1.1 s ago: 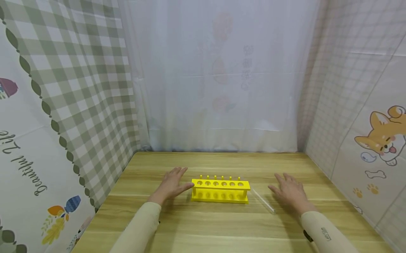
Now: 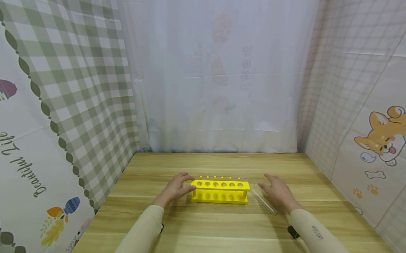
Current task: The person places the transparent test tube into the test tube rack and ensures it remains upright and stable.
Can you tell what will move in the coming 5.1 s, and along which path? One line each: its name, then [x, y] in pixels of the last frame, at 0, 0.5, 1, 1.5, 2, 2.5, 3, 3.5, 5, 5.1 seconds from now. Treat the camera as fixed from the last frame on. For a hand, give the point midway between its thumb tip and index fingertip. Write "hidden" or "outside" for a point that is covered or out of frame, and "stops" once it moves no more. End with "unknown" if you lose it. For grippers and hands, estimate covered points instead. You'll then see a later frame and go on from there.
transparent test tube: [263, 201] [263, 201] [261, 199] [259, 197] [254, 188] [255, 180] [255, 175] [255, 170] [246, 155] [246, 155]
right hand: [266, 180] [258, 184] [256, 186] [256, 188] [260, 187] [259, 179] [259, 174] [260, 169] [252, 153] [251, 154]

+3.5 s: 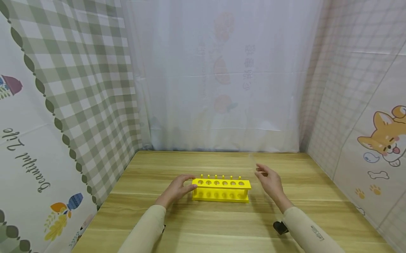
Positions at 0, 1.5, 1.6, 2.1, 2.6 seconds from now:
transparent test tube: [257, 169] [248, 154] [247, 154] [244, 162] [243, 171]
right hand: [261, 168] [253, 152] [253, 153] [251, 159] [249, 167]

